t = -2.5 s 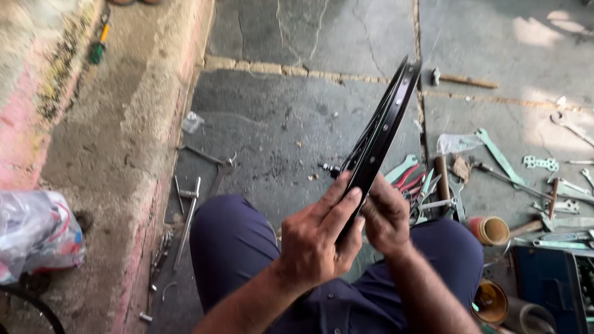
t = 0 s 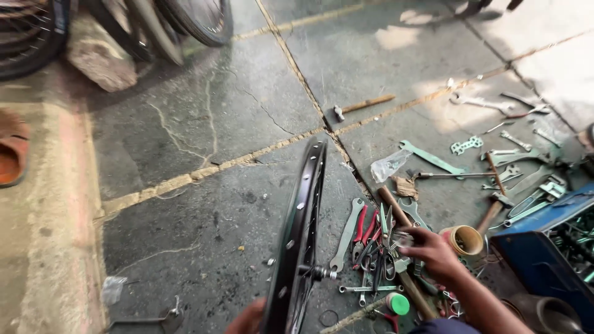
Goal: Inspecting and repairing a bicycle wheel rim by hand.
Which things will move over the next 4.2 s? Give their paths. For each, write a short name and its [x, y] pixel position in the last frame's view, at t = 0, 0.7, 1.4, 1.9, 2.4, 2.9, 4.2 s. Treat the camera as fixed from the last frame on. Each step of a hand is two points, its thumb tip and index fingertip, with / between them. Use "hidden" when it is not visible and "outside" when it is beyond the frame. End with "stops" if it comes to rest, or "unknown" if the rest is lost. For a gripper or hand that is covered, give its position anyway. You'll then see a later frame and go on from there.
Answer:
black spoked bicycle wheel: [299, 255] outside outside outside outside outside outside
small round silver spoke wrench: [402, 241] outside outside outside hidden hidden outside
left hand: [265, 327]/[274, 308] outside outside outside outside outside outside
right hand: [403, 249]/[404, 230] outside outside outside outside outside outside

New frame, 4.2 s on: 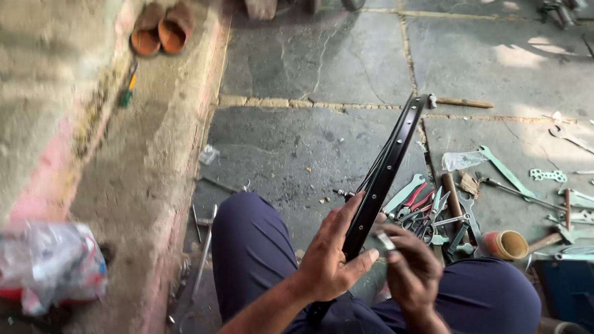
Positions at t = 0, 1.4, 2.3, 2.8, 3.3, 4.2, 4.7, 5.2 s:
black spoked bicycle wheel: [376, 190] [379, 189] [386, 192] [395, 200] [399, 201] [401, 202] [402, 210] [404, 215]
small round silver spoke wrench: [384, 240] hidden hidden [404, 223] [409, 231] [421, 249] [415, 244] [417, 249]
left hand: [375, 255]/[359, 191] [378, 269]/[359, 202] [385, 276]/[367, 207] [383, 258]/[377, 197] [378, 261]/[374, 202] [357, 224]/[369, 214] [389, 218]/[407, 216] [384, 222]/[404, 222]
right hand: [388, 248]/[385, 234] [376, 240]/[382, 216] [375, 236]/[388, 226] [394, 240]/[399, 228] [396, 231]/[383, 221] [395, 241]/[404, 210] [388, 243]/[400, 213] [391, 247]/[400, 212]

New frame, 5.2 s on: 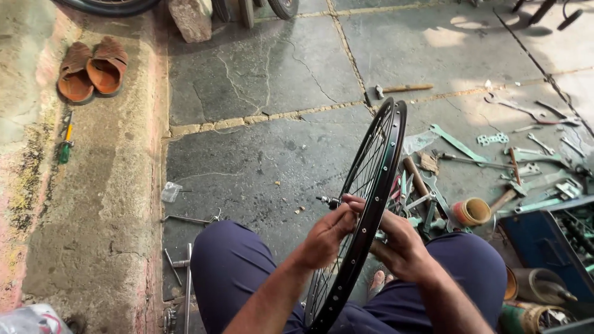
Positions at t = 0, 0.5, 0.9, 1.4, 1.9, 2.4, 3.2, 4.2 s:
black spoked bicycle wheel: [364, 206] [367, 202] [359, 204] [359, 190] [364, 192] [363, 192] [358, 194] [354, 201]
left hand: [349, 216]/[367, 211] [379, 239]/[363, 178] [353, 271]/[342, 207] [354, 266]/[342, 201] [360, 268]/[347, 202] [359, 270]/[347, 203] [357, 269]/[343, 208] [343, 302]/[325, 250]
right hand: [357, 240]/[357, 205] [372, 226]/[363, 215] [366, 236]/[362, 224] [354, 227]/[364, 215] [354, 230]/[354, 213] [356, 220]/[366, 215] [344, 228]/[337, 202] [360, 229]/[359, 219]

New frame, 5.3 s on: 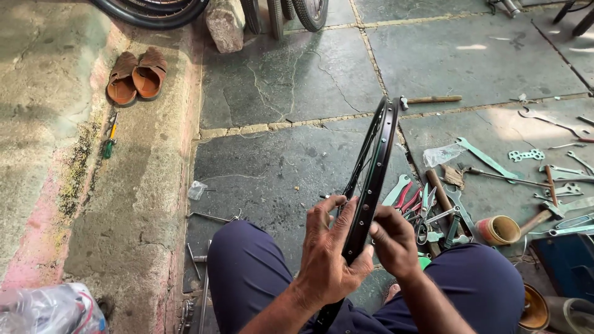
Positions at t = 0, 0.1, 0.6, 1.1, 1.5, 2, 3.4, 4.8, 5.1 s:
left hand: [366, 251]/[351, 199] [368, 254]/[352, 202] [366, 258]/[352, 204] [362, 257]/[346, 203] [365, 260]/[348, 205] [367, 263]/[349, 207] [361, 256]/[344, 202] [365, 259]/[354, 199] [372, 255]/[347, 193]
right hand: [374, 226]/[368, 217] [371, 231]/[367, 223] [373, 236]/[370, 228] [368, 226]/[353, 214] [362, 242]/[351, 223] [364, 240]/[363, 225] [348, 237]/[347, 209] [375, 217]/[374, 202] [374, 216]/[368, 195]

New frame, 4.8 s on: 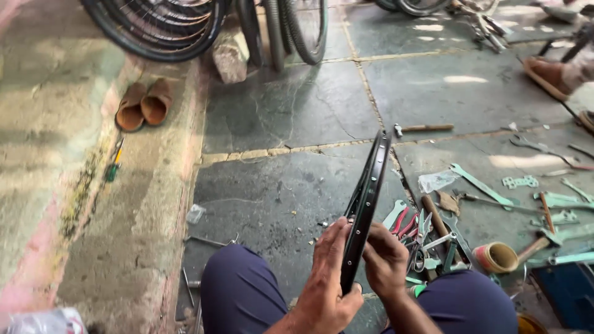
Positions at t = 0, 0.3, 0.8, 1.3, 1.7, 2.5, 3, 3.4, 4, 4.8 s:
black spoked bicycle wheel: [360, 223] [362, 221] [358, 234] [360, 236] [359, 235] [362, 238] [364, 235] [348, 225] stops
small round silver spoke wrench: hidden hidden [378, 251] [378, 251] [377, 250] [380, 249] [378, 244] [358, 237] hidden hidden
left hand: [354, 286]/[343, 225] [360, 281]/[337, 219] [351, 226]/[364, 240] [356, 228]/[370, 230] [356, 228]/[374, 232] [350, 240]/[361, 233] [341, 242]/[352, 234] [347, 282]/[335, 222] [344, 283]/[319, 221] [345, 283]/[319, 221]
right hand: [365, 243]/[364, 229] [363, 242]/[357, 221] [357, 249]/[357, 218] [356, 242]/[358, 221] [352, 250]/[360, 226] [354, 244]/[370, 243] [369, 250]/[367, 238] [354, 246]/[353, 233] [337, 238]/[340, 227] [342, 242]/[349, 230]

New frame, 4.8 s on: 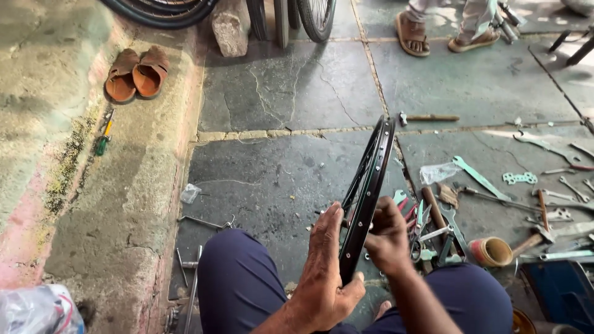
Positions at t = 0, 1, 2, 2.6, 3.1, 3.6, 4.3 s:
left hand: [357, 274]/[333, 209] [362, 280]/[339, 213] [354, 304]/[339, 243] [359, 285]/[342, 218] [361, 287]/[330, 218] stops
right hand: [353, 231]/[360, 219] [375, 229]/[370, 215] [369, 219]/[355, 215] [373, 240]/[369, 227] [360, 235]/[360, 224] [354, 238]/[358, 228] [365, 245]/[364, 226]

